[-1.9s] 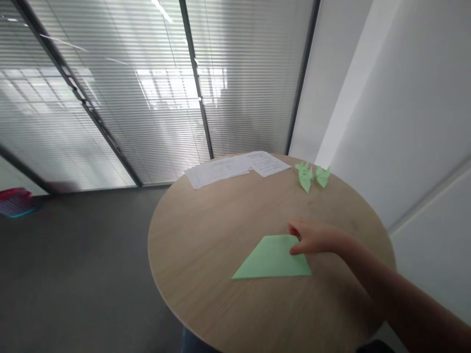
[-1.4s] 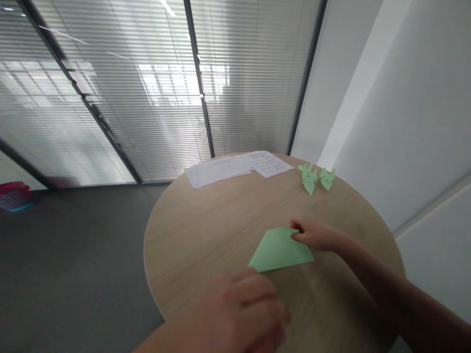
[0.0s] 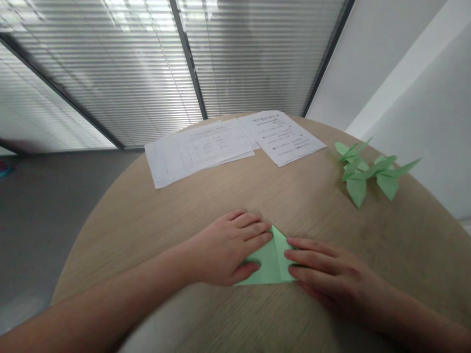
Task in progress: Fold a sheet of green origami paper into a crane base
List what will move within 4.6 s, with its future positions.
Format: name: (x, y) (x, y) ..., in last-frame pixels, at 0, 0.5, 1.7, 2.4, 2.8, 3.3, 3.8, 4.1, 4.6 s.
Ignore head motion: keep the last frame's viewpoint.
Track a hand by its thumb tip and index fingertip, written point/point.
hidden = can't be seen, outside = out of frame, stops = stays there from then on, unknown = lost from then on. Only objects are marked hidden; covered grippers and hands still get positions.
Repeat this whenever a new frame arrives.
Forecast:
green origami paper sheet: (270, 261) (271, 260) (278, 261) (281, 259) (282, 259) (282, 259) (286, 260) stops
left hand: (260, 269)/(275, 240) (260, 267)/(275, 240) (271, 271)/(281, 240) (269, 267)/(281, 239) (269, 266)/(282, 239) (269, 265)/(283, 239) (269, 265)/(287, 247) stops
right hand: (303, 277)/(292, 280) (303, 278)/(290, 283) (305, 290)/(294, 284) (310, 267)/(296, 260) (310, 268)/(296, 263) (308, 269)/(296, 262) (318, 272)/(299, 251) (317, 272)/(298, 254) (354, 290)/(334, 291)

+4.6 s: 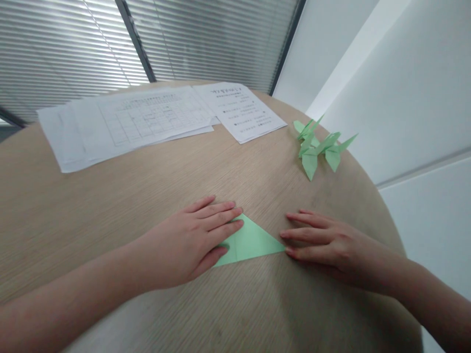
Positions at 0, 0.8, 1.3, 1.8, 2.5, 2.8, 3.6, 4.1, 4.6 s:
green origami paper sheet: (245, 242) (242, 238) (245, 239) (244, 240) (237, 243) (235, 242) (238, 243) stops
left hand: (228, 249)/(245, 228) (237, 289)/(245, 256) (233, 294)/(244, 257) (234, 297)/(242, 259) (224, 250)/(238, 224) (226, 244)/(234, 210) (227, 254)/(238, 220) stops
right hand: (304, 255)/(288, 260) (264, 240)/(263, 250) (256, 226)/(245, 227) (249, 222)/(233, 212) (253, 232)/(243, 230) (252, 231)/(245, 232) (257, 228)/(255, 237) (285, 241)/(293, 257) (276, 231)/(264, 234)

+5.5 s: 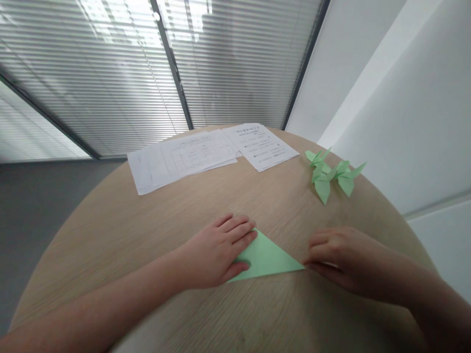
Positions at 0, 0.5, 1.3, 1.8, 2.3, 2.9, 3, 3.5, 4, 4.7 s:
green origami paper sheet: (260, 257) (260, 247) (258, 246) (268, 260) (256, 256) (251, 253) (250, 251) (246, 247) (248, 238) (250, 225)
left hand: (250, 266)/(258, 236) (261, 302)/(273, 278) (260, 309)/(274, 283) (257, 280)/(269, 245) (249, 244)/(254, 229) (250, 226)/(245, 222) (249, 224)/(246, 221) (248, 223)/(241, 227) unknown

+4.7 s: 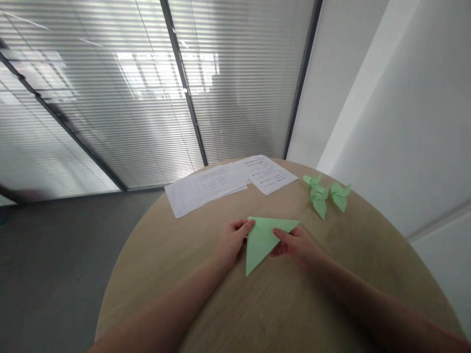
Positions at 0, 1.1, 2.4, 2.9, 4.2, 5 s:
green origami paper sheet: (263, 237) (277, 218) (277, 243) (271, 267) (277, 265) (274, 268)
left hand: (256, 222)/(257, 230) (267, 240)/(258, 256) (255, 228)/(246, 242) (270, 240)/(263, 248) (256, 236)/(260, 239) (273, 245)/(268, 238)
right hand: (274, 230)/(269, 232) (281, 222)/(281, 229) (275, 234)/(276, 238) (273, 253)/(273, 255) (274, 252)/(278, 253) (270, 258)/(273, 250)

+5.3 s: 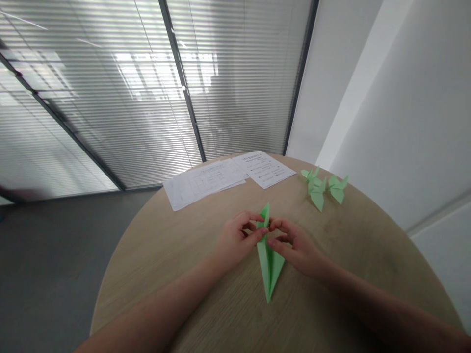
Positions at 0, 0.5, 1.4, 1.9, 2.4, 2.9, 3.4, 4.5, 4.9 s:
green origami paper sheet: (269, 255) (270, 255) (258, 224) (256, 226) (265, 241) (257, 228) (254, 222) (265, 228) (263, 217)
left hand: (267, 230)/(264, 224) (265, 229)/(264, 223) (260, 225)/(266, 232) (265, 231)/(268, 231) (260, 234)/(270, 237) (251, 230)/(253, 217) (245, 218)/(248, 213) (259, 237)/(266, 233) (251, 223)/(254, 225)
right hand: (268, 241)/(270, 235) (268, 242)/(271, 233) (275, 234)/(274, 223) (274, 221)/(267, 220) (271, 219)/(260, 229) (269, 222)/(260, 229) (272, 220)/(265, 224) (277, 216)/(264, 221) (280, 213)/(272, 217)

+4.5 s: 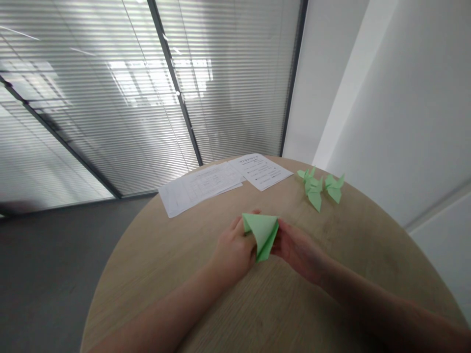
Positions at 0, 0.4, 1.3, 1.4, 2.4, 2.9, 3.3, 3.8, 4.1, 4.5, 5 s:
green origami paper sheet: (263, 232) (260, 221) (263, 230) (264, 234) (262, 238) (266, 243) (272, 258) (279, 242) (276, 249) (276, 263) (265, 253)
left hand: (257, 241)/(264, 237) (248, 228)/(252, 230) (261, 246)/(265, 246) (262, 249)/(272, 245) unknown
right hand: (275, 219)/(262, 225) (277, 216)/(269, 220) (276, 217)/(271, 221) (276, 218)/(271, 223) (279, 216)/(271, 218) (278, 214)/(268, 225) (273, 224)/(266, 233) (283, 214)/(276, 213) (276, 218)/(271, 217) (271, 229)/(265, 214) (273, 224)/(268, 230)

